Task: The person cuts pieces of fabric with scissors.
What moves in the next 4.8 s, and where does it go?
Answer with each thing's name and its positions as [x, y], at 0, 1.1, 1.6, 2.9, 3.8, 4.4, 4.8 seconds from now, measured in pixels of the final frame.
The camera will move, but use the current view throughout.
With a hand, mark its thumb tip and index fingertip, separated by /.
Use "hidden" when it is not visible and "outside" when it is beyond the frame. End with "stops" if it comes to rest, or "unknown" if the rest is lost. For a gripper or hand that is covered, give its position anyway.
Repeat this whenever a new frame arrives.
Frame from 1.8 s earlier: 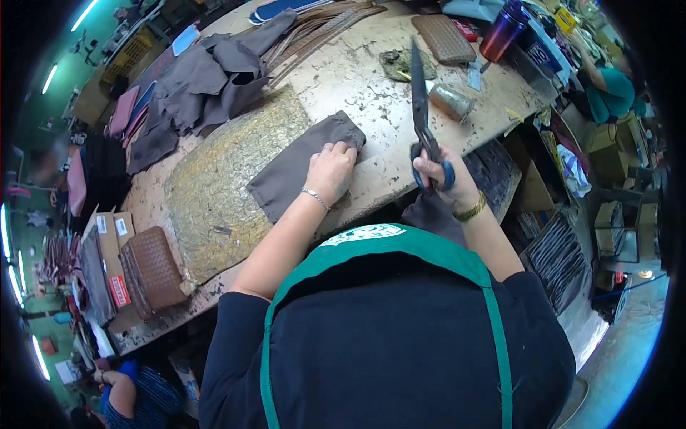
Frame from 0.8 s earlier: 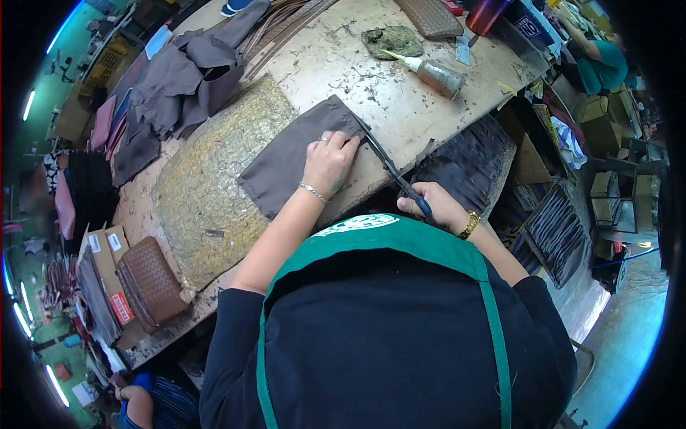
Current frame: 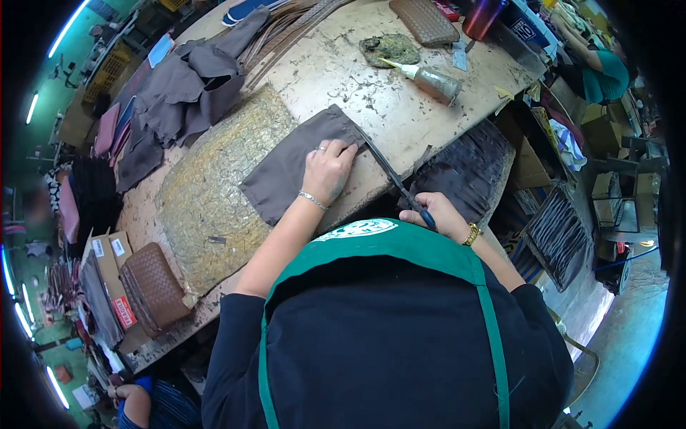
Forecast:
large scissors with dark blue handles: [394, 178] [383, 164] [391, 162] [345, 85] stops
gray-brown rectangular fabric piece: [297, 163] [304, 166] [299, 167] [291, 204] [191, 220] [157, 176] [157, 176]
gray-brown rectangular fabric piece: hidden hidden hidden hidden [208, 105] [294, 143] [312, 151]
left hand: [349, 158]/[354, 149] [355, 172]/[363, 160] [353, 169]/[360, 159] [277, 208]/[272, 184] [172, 235]/[155, 223] [289, 161]/[284, 150] [284, 201]/[291, 194]
right hand: [399, 217]/[420, 221] [385, 190]/[404, 203] [391, 190]/[407, 199] [407, 221]/[406, 163] [226, 102]/[226, 89] [373, 104]/[360, 103] [380, 104]/[380, 99]

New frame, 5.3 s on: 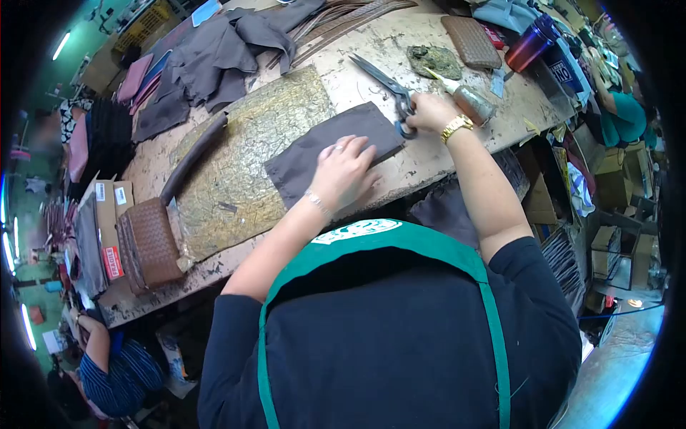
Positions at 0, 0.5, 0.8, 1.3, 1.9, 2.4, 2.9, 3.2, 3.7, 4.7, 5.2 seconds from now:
large scissors with dark blue handles: [394, 89] [449, 199] [437, 205] [431, 197] [429, 198] [427, 189] [427, 187] [425, 182] [423, 175] [438, 181] [426, 204]
gray-brown rectangular fabric piece: [330, 152] [345, 152] [346, 151] [344, 151] [345, 151] [344, 152] [348, 153] [347, 153] [347, 153] [316, 150] [333, 150]
left hand: [372, 171]/[371, 149] [387, 162]/[393, 154] [387, 164]/[395, 156] [385, 167]/[394, 158] [386, 166]/[395, 156] [385, 169]/[394, 159] [385, 172]/[396, 163] [384, 172]/[395, 162] [383, 174]/[395, 164] [276, 182]/[245, 170] [381, 159]/[387, 150]
right hand: [414, 122]/[419, 113] [447, 234]/[449, 243] [439, 244]/[442, 249] [430, 234]/[436, 243] [427, 241]/[440, 249] [426, 223]/[436, 235] [424, 213]/[433, 227] [422, 212]/[432, 225] [418, 197]/[429, 213] [434, 223]/[442, 226] [431, 245]/[435, 250]

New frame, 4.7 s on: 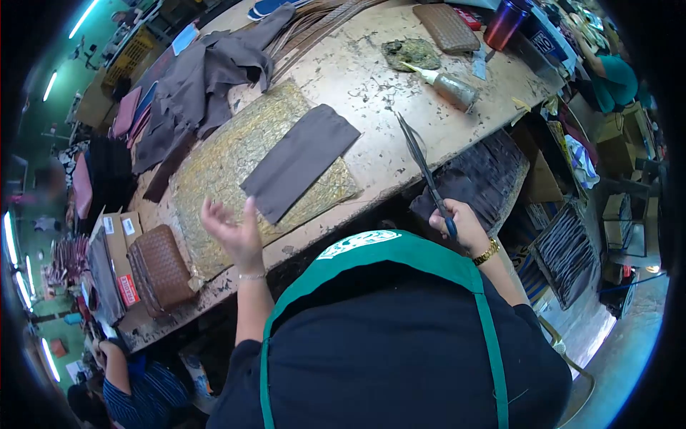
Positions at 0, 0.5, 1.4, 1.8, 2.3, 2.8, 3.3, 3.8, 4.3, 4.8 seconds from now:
large scissors with dark blue handles: [427, 175] [418, 200] [419, 205] [411, 195] [411, 194] [409, 192] [403, 180] [400, 175] [420, 191] [430, 110]
gray-brown rectangular fabric piece: [300, 163] [320, 160] [322, 159] [322, 158] [323, 158] [324, 157] [325, 157] [326, 156] [326, 158] [310, 154]
left hand: [266, 199]/[236, 191] [367, 161]/[372, 151] [372, 163]/[376, 153] [372, 166]/[378, 155] unknown
right hand: [427, 218]/[437, 220] [426, 241]/[433, 245] [421, 243]/[430, 253] [407, 225]/[419, 236] [410, 229]/[424, 239] [406, 224]/[422, 234] [397, 204]/[411, 217] [393, 193]/[407, 210] [425, 233]/[435, 243] [435, 142]/[446, 133]

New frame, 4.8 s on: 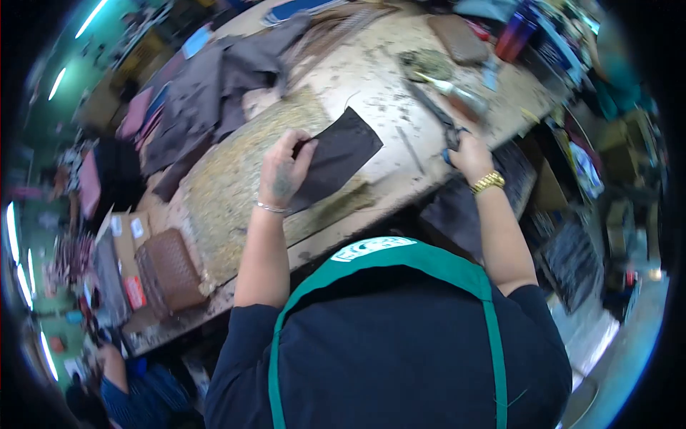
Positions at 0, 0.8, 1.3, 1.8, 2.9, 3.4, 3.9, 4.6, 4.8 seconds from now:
gray-brown rectangular fabric piece: [179, 172] [206, 196] [261, 251] [259, 202] [268, 174] [270, 172] [265, 149] [368, 76] [346, 68]
gray-brown rectangular fabric piece: [330, 161] [182, 175] [285, 203] [314, 171] [324, 177] [343, 152] [325, 166] [314, 66] [304, 37]
left hand: [311, 143]/[304, 140] [193, 175]/[190, 171] [267, 220]/[264, 212] [269, 182]/[267, 164] [261, 157]/[258, 146] [262, 158]/[259, 147] [260, 139]/[257, 123] [260, 111]/[254, 107] [280, 92]/[257, 74]
right hand: [449, 152]/[460, 143] [429, 174]/[429, 164] [340, 188]/[325, 153] [336, 140]/[341, 135] [347, 154]/[347, 143] [364, 142]/[343, 122] [340, 176]/[326, 161] [343, 41]/[350, 39] [337, 50]/[343, 44]

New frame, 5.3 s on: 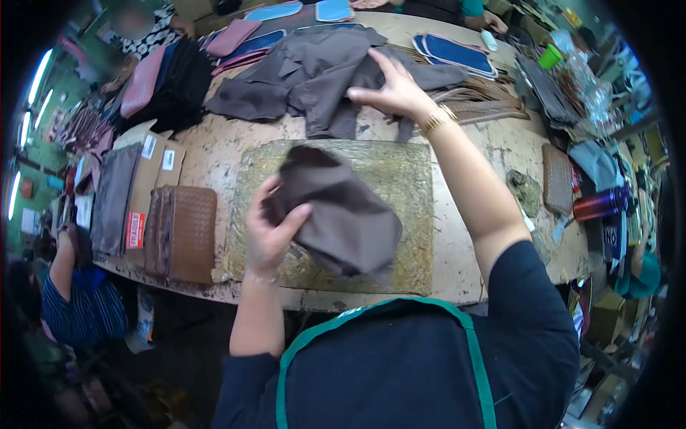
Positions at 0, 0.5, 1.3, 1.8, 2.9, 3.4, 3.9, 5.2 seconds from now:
large scissors with dark blue handles: [510, 243] [510, 243] [510, 243] [510, 243] [510, 243] [510, 243] [510, 243] [496, 300]
gray-brown rectangular fabric piece: [327, 231] [233, 296] [160, 224] [166, 140] [190, 133] [222, 157] stops
gray-brown rectangular fabric piece: [343, 212] [238, 271] [163, 196] [184, 112] [223, 103] [262, 105] stops
pile of gray-brown fabric pieces: [327, 77] [314, 70] [482, 93] [482, 114] [490, 175] stops
gray-brown rectangular fabric piece: hidden hidden hidden hidden [386, 84] [445, 242] [399, 255] [406, 267]
left hand: [310, 211]/[288, 175] [205, 280]/[186, 264] [142, 206]/[133, 202] [143, 110]/[150, 112] [182, 87]/[186, 82] [433, 248]/[454, 205] [352, 227]/[349, 213] [437, 286]/[443, 283]
right hand: [353, 99]/[377, 53] [302, 81]/[330, 56] [518, 109]/[532, 100] [491, 127]/[521, 130] [401, 55]/[409, 51] [432, 242]/[438, 220] [462, 234]/[467, 225] [482, 336]/[478, 338]

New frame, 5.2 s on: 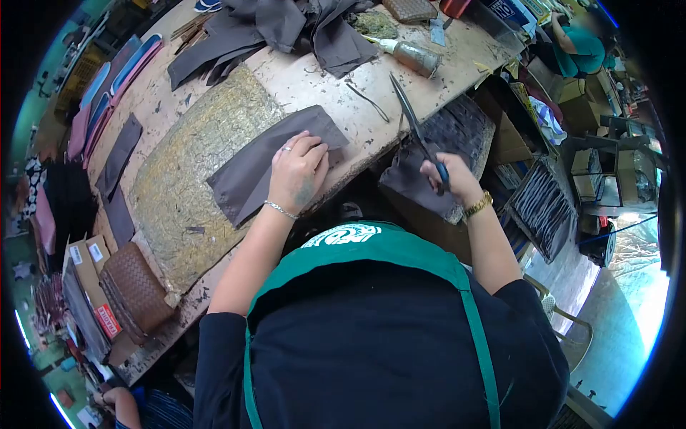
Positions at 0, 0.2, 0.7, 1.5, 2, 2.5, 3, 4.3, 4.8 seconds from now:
large scissors with dark blue handles: [416, 129] [395, 182] [376, 191] [378, 191] [366, 178] [362, 170] [365, 174] [398, 191] [382, 194]
gray-brown rectangular fabric piece: [273, 163] [272, 164] [275, 164] [275, 163] [276, 163] [279, 166] [279, 166] [279, 149] [280, 152]
left hand: [323, 156]/[324, 149] [324, 159]/[327, 150] [330, 167]/[333, 156] [329, 167]/[334, 156] [329, 169]/[335, 159] [332, 177]/[339, 167] [332, 176]/[336, 167] [340, 149]/[342, 133] [335, 158]/[341, 150]
right hand: [422, 168]/[427, 176] [414, 226]/[407, 223] [385, 229]/[392, 234] [386, 236]/[403, 238] [371, 220]/[385, 226] [363, 202]/[374, 213] [365, 207]/[376, 217] [407, 235]/[415, 237] [386, 233]/[396, 239]

